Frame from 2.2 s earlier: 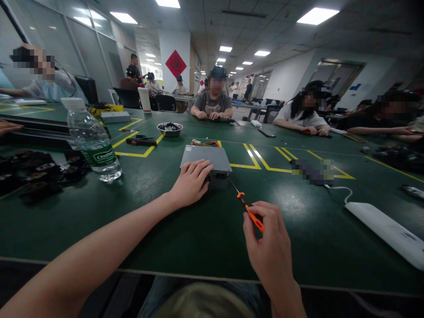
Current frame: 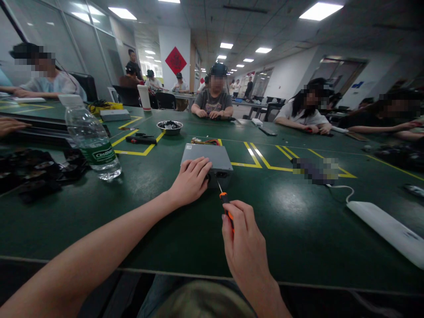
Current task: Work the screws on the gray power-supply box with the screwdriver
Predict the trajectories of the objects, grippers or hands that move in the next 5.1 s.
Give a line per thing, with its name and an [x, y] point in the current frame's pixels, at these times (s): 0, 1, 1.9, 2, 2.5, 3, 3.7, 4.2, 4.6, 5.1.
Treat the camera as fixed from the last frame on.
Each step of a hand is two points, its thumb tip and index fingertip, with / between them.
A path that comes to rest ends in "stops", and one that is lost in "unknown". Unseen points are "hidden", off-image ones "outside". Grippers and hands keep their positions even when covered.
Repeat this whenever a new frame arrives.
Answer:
orange and black screwdriver: [228, 208] [231, 207] [228, 210] [229, 208] [229, 206] [231, 200] [233, 204] [235, 205] [232, 209] [254, 207]
right hand: [226, 217]/[223, 207] [233, 214]/[228, 202] [226, 218]/[226, 205] [228, 217]/[230, 202] [229, 216]/[222, 208] [231, 212]/[222, 210] [229, 209]/[225, 202] [229, 212]/[226, 202] [227, 217]/[222, 207] [248, 212]/[242, 209]

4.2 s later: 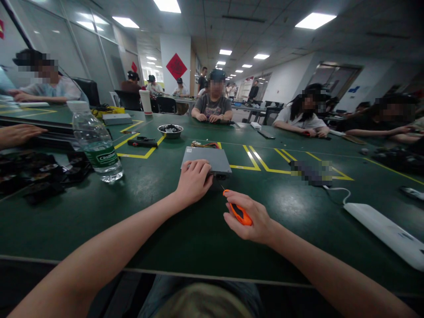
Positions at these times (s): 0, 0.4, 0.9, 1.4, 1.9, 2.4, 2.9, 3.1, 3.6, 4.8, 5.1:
orange and black screwdriver: [234, 205] [231, 209] [251, 207] [249, 207] [247, 209] [249, 200] [251, 202] [252, 201] [248, 204] [253, 202] [252, 204]
left hand: [211, 176]/[211, 170] [211, 176]/[211, 170] [210, 177]/[213, 169] [209, 179]/[212, 169] [208, 178]/[212, 169] [208, 179]/[212, 168] [207, 180]/[212, 169] [207, 180]/[213, 169] [209, 183]/[216, 168] [215, 190]/[228, 180] [215, 189]/[227, 179]
right hand: [228, 212]/[225, 203] [226, 217]/[221, 207] [246, 212]/[240, 209] [245, 211]/[238, 207] [238, 214]/[237, 219] [246, 206]/[244, 211] [245, 206]/[246, 211] [249, 208]/[247, 211] [244, 207]/[244, 214] [248, 207]/[246, 211] [247, 210]/[244, 214]

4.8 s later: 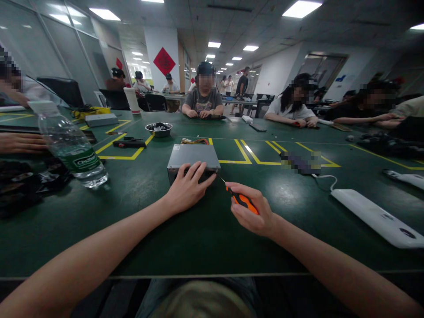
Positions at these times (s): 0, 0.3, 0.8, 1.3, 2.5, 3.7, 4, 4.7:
orange and black screwdriver: [238, 197] [238, 199] [235, 202] [239, 209] [235, 209] [224, 202] [219, 206] [221, 203]
right hand: [234, 202]/[231, 207] [233, 205]/[230, 210] [231, 208]/[226, 210] [235, 215]/[233, 223] [232, 215]/[228, 217] [223, 209]/[217, 203] [217, 215]/[211, 212] [216, 214]/[212, 213]

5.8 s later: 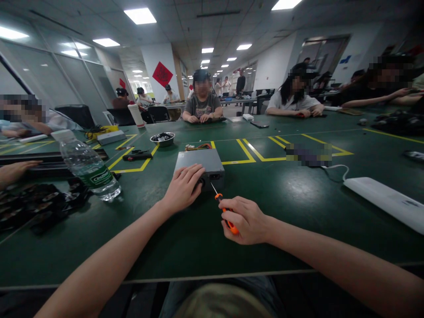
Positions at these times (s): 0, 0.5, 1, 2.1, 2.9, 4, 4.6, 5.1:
left hand: [200, 184]/[206, 170] [200, 185]/[206, 170] [200, 185]/[207, 170] [201, 185]/[206, 170] [201, 185]/[206, 170] [201, 185]/[205, 180] stops

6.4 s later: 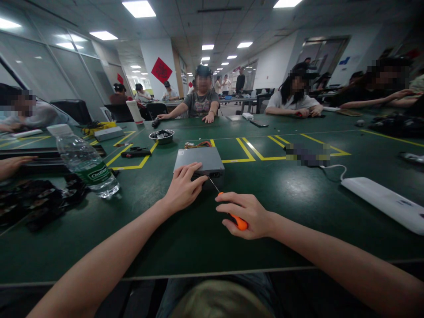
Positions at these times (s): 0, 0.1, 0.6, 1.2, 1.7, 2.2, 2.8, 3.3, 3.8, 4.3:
orange and black screwdriver: [231, 208] [233, 210] [245, 207] [243, 207] [240, 204] [239, 197] [239, 205] stops
right hand: [226, 223]/[219, 213] [229, 223]/[223, 215] [239, 216]/[237, 212] [236, 213]/[235, 210] [234, 210]/[235, 208] [235, 206]/[234, 200] [235, 215]/[234, 210] [233, 220]/[236, 209] [231, 216]/[235, 214] [233, 215]/[237, 211]

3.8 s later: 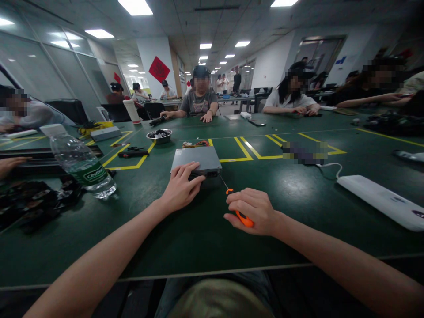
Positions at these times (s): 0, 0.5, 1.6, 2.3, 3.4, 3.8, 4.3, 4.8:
orange and black screwdriver: [237, 206] [238, 206] [236, 205] [226, 211] [227, 209] [238, 197] [242, 202] [224, 206]
left hand: [199, 184]/[205, 178] [198, 183]/[205, 176] [198, 184]/[206, 176] [191, 174]/[190, 158] [185, 170]/[186, 159] [208, 189]/[218, 177] [206, 189]/[217, 177] [191, 178]/[197, 163]
right hand: [228, 215]/[232, 213] [230, 214]/[233, 210] [227, 216]/[231, 211] [223, 223]/[220, 220] [222, 217]/[221, 216] [233, 205]/[233, 200] [238, 207]/[238, 207] [223, 213]/[220, 213]

